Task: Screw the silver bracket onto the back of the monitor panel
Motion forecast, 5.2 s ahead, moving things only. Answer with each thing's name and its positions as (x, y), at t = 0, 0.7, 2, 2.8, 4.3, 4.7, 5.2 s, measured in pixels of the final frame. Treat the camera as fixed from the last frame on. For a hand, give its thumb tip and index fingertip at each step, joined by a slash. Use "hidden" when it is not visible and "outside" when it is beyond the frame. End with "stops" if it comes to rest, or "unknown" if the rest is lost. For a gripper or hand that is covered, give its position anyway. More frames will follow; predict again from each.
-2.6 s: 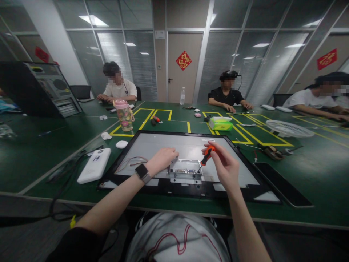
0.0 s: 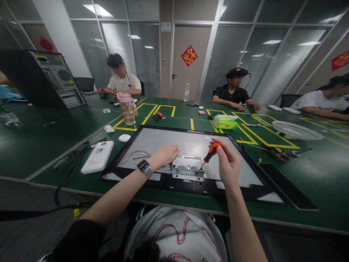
right hand: (216, 147)/(212, 141) (201, 145)/(199, 141) (213, 146)/(211, 143) (214, 146)/(210, 139) (208, 148)/(205, 145) (208, 148)/(205, 144) (218, 146)/(208, 140)

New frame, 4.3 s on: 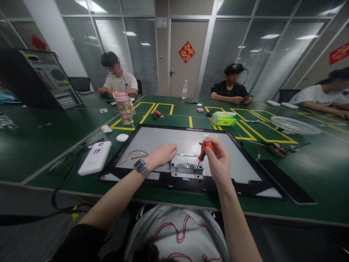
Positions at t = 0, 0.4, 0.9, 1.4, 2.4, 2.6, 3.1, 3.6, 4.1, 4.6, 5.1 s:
right hand: (206, 145)/(203, 143) (206, 146)/(203, 142) (216, 143)/(206, 138) (210, 145)/(207, 144) (213, 146)/(208, 141) (207, 147)/(210, 144) (210, 146)/(208, 142) (213, 144)/(208, 139) (213, 145)/(207, 135) (208, 141)/(198, 135) (204, 139)/(199, 135)

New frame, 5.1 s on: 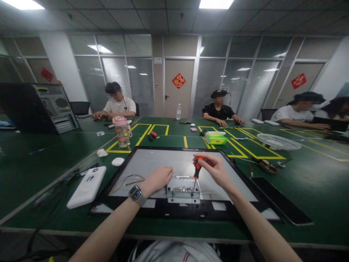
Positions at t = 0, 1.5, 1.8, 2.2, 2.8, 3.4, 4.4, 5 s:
right hand: (197, 160)/(193, 157) (201, 158)/(195, 159) (199, 161)/(195, 161) (198, 163)/(193, 158) (197, 161)/(191, 155) (198, 164)/(195, 167) (200, 164)/(196, 162) (201, 160)/(194, 160)

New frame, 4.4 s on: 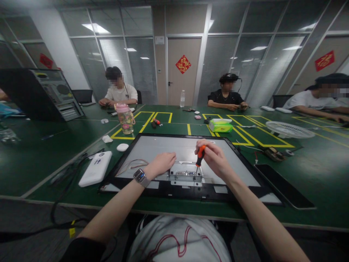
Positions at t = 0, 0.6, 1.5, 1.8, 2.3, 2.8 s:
right hand: (203, 149)/(199, 148) (204, 146)/(197, 145) (206, 147)/(200, 150) (205, 146)/(196, 142) (205, 148)/(197, 146) (204, 147)/(197, 145)

